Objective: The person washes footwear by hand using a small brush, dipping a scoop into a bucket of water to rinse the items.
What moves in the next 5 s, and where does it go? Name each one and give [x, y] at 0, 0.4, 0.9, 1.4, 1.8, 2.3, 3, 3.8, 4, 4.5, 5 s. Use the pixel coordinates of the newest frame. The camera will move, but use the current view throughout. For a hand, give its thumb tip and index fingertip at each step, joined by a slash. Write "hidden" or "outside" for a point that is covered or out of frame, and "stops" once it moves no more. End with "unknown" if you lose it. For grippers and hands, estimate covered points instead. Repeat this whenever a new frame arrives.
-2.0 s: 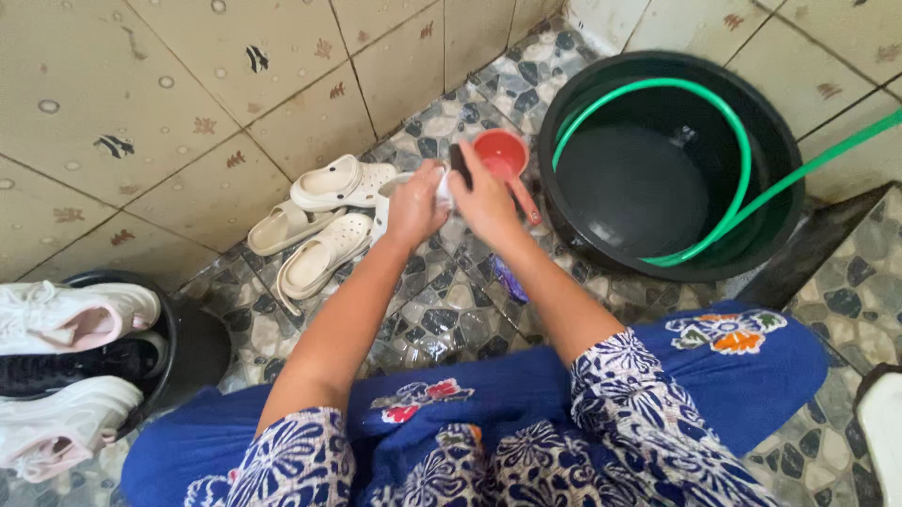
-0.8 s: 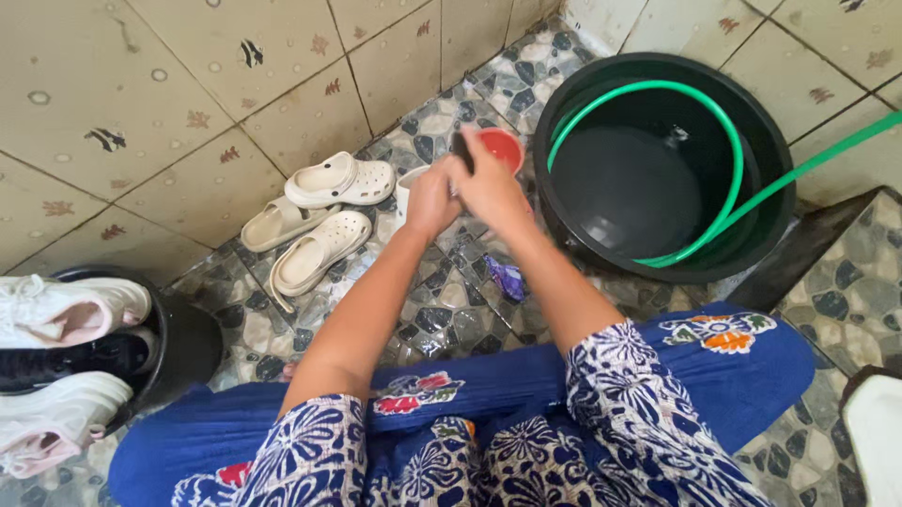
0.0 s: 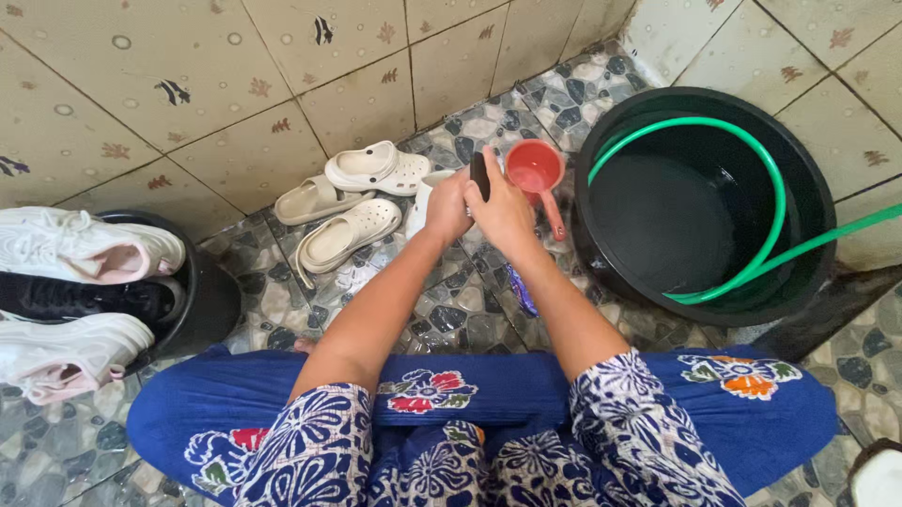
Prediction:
white two-strap slide sandal: [431, 196] [432, 196] [456, 201] [477, 190] [484, 186] [493, 184] [448, 223] [443, 229] [443, 228] stops
small black scrub brush: [479, 176] [471, 179] [508, 161] [503, 165] [520, 161] [555, 181] [508, 233] [462, 234] [467, 208] [462, 245] [467, 233]
left hand: [478, 202]/[484, 168] [478, 189]/[481, 180] [482, 211]/[485, 181] [478, 214]/[475, 186] [477, 215]/[487, 188] [459, 218]/[474, 184] [449, 252]/[456, 244] [444, 244]/[445, 242] [450, 235]/[452, 246] stops
right hand: [473, 188]/[491, 150] [463, 194]/[483, 155] [503, 165]/[512, 150] [498, 168]/[501, 151] [514, 164]/[520, 147] [557, 172]/[555, 175] [518, 224]/[502, 235] [452, 232]/[467, 211] [462, 218]/[477, 195] [459, 255]/[473, 227] [464, 239]/[477, 213]

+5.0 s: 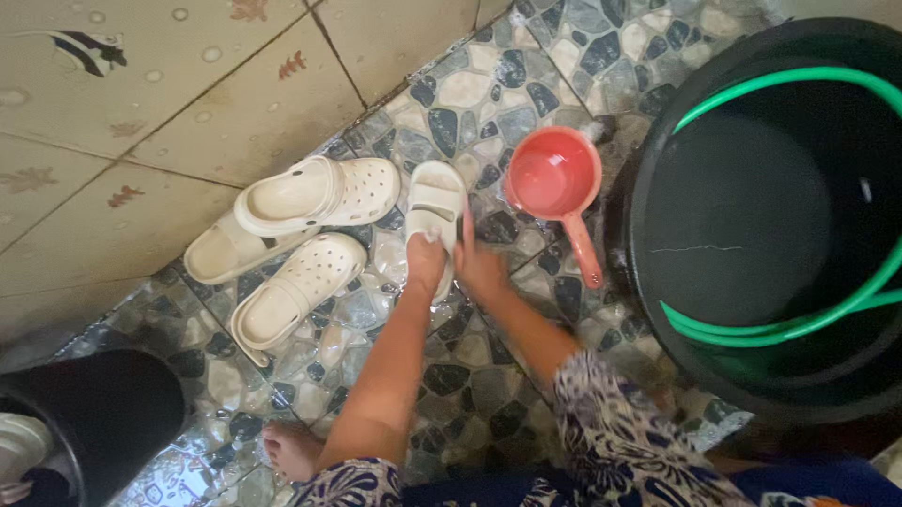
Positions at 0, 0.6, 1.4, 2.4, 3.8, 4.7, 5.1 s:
white two-strap slide sandal: [434, 220] [440, 231] [428, 237] [430, 233] [446, 228] stops
small black scrub brush: [459, 237] [492, 244] [473, 229] [468, 211] [485, 232] [443, 208] [440, 197]
left hand: [438, 233]/[438, 238] [442, 238]/[432, 238] [442, 203]/[470, 217] [455, 201]/[465, 209] [429, 221]/[428, 216] [422, 205]/[444, 234] [427, 205]/[457, 210]
right hand: [456, 245]/[471, 208] [486, 260]/[504, 226] [462, 252]/[467, 214] [464, 226]/[475, 189] [480, 248]/[489, 209] [436, 227]/[448, 191] [435, 218]/[444, 180]

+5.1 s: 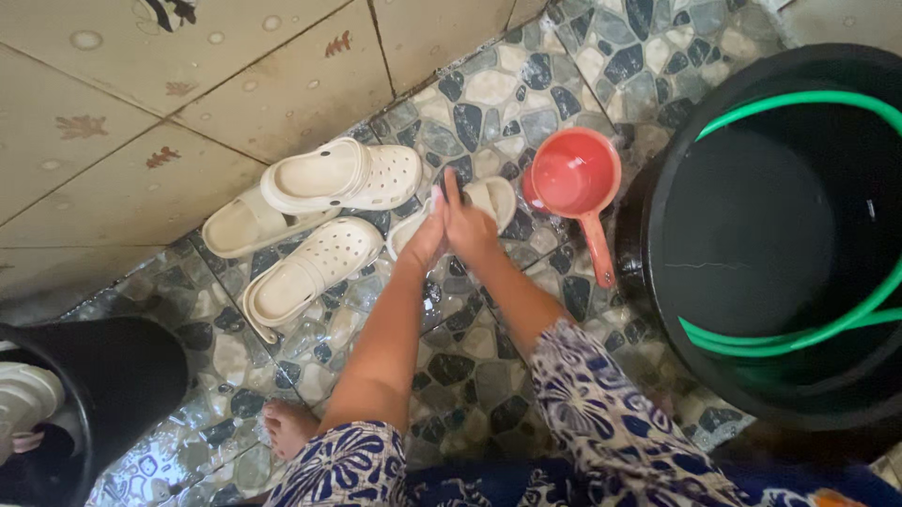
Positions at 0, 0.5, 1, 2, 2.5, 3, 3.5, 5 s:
small black scrub brush: [450, 187] [455, 239] [454, 264] [491, 253] [513, 260] [468, 272] [453, 254] [476, 199]
left hand: [436, 193]/[463, 202] [434, 189]/[473, 210] [431, 198]/[467, 219] [446, 213]/[447, 215] [457, 261]/[464, 244] [445, 235]/[443, 215] [439, 235]/[435, 214] [430, 226]/[426, 224]
right hand: [443, 207]/[454, 171] [448, 245]/[458, 210] [445, 270]/[457, 235] [484, 266]/[500, 232] [519, 260]/[535, 236] [470, 267]/[492, 242] [438, 266]/[449, 228] [470, 213]/[492, 179]

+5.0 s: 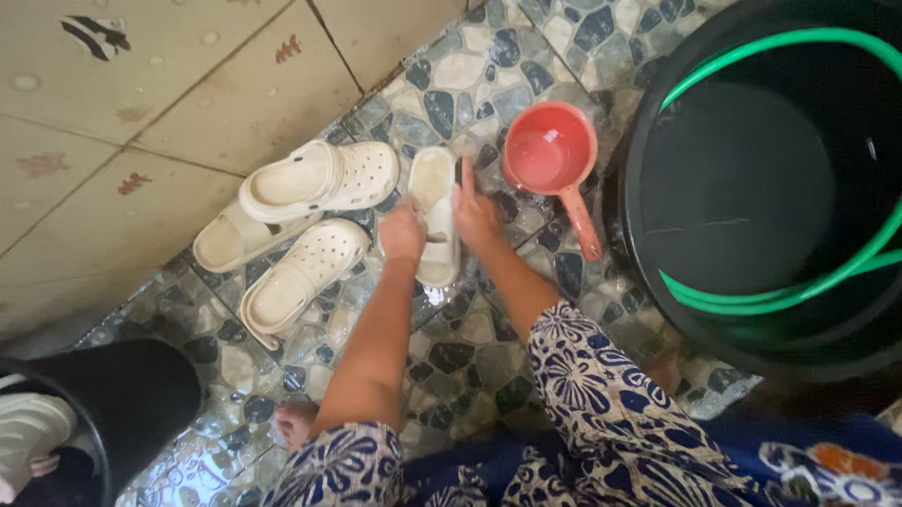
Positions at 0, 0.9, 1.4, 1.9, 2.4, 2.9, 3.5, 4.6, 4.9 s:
white two-strap slide sandal: [434, 214] [423, 217] [426, 219] [428, 219] [431, 220] [427, 216] [432, 233] [459, 260] [463, 239]
small black scrub brush: [459, 179] [464, 269] [464, 284] [457, 247] [465, 219] [462, 220] [494, 242] [496, 223] [517, 253]
left hand: [419, 213]/[416, 210] [431, 260]/[446, 237] [432, 250]/[447, 238] [436, 251]/[444, 243] [439, 252]/[446, 243] [437, 250]/[445, 241] [447, 268]/[443, 234] [442, 279]/[466, 250] [445, 254]/[467, 236]
right hand: [456, 193]/[473, 156] [463, 272]/[479, 244] [460, 281]/[474, 249] [454, 249]/[470, 218] [460, 220]/[476, 191] [456, 225]/[474, 196] [499, 241]/[513, 210] [497, 225]/[495, 188] [530, 235]/[498, 237]

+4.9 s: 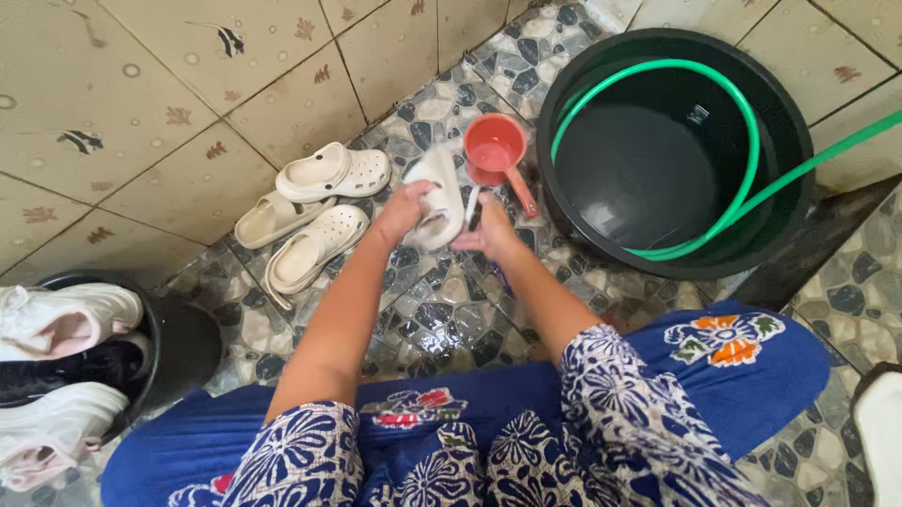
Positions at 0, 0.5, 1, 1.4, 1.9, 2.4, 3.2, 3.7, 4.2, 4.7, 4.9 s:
white two-strap slide sandal: [435, 197] [425, 230] [415, 234] [412, 235] [412, 233] [406, 245] [422, 231] [406, 213] [436, 209] [416, 207] [417, 214]
small black scrub brush: [475, 208] [450, 227] [400, 223] [397, 229] [396, 230] [442, 247] [450, 189] [424, 198] [459, 162] [460, 175] [457, 178]
left hand: [423, 208]/[438, 196] [419, 250]/[412, 223] [385, 246]/[388, 221] [382, 241]/[381, 215] [374, 254]/[376, 235] [363, 257]/[368, 237] [427, 247]/[427, 225] [437, 216]/[427, 207] [446, 226]/[437, 205] [450, 210]/[449, 192] [449, 216]/[454, 184]
right hand: [482, 191]/[461, 200] [457, 218]/[441, 233] [417, 234]/[419, 211] [413, 236]/[418, 217] [402, 243]/[404, 218] [439, 254]/[445, 237] [442, 191]/[456, 167] [425, 211]/[433, 175] [446, 169]/[457, 142] [449, 193]/[460, 157] [456, 179]/[464, 155]

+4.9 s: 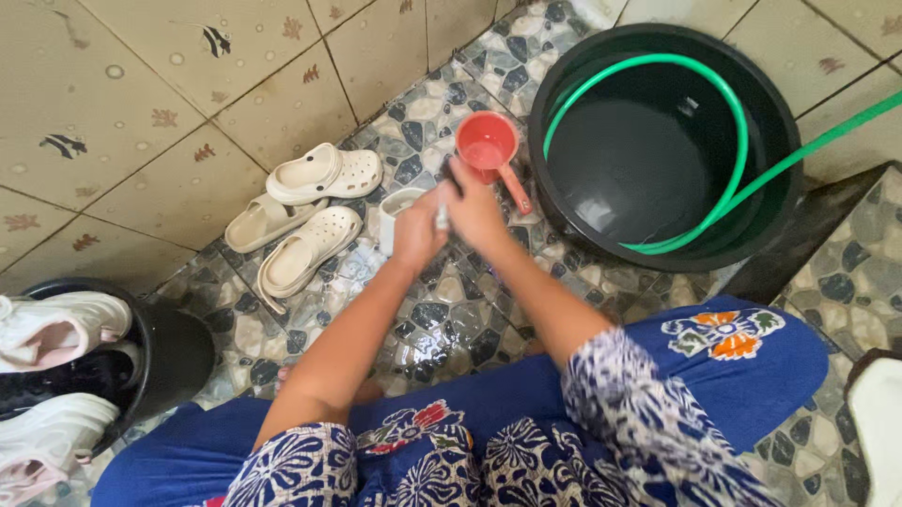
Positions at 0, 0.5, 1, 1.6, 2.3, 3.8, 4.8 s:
white two-strap slide sandal: [411, 214] [430, 214] [454, 213] [425, 237] [411, 240] [400, 246] [429, 215]
small black scrub brush: [451, 176] [441, 193] [470, 189] [453, 230] [447, 229] [406, 244] [423, 214]
left hand: [444, 215]/[448, 183] [446, 215]/[441, 204] [468, 224]/[455, 199] [410, 257]/[414, 234] [388, 263]/[390, 238] [374, 279]/[370, 253] [425, 230]/[422, 226]
right hand: [449, 178]/[457, 153] [439, 207]/[450, 175] [475, 179]/[474, 167] [449, 230]/[454, 215] [439, 242]/[443, 220] [406, 258]/[408, 233] [422, 230]/[426, 197]

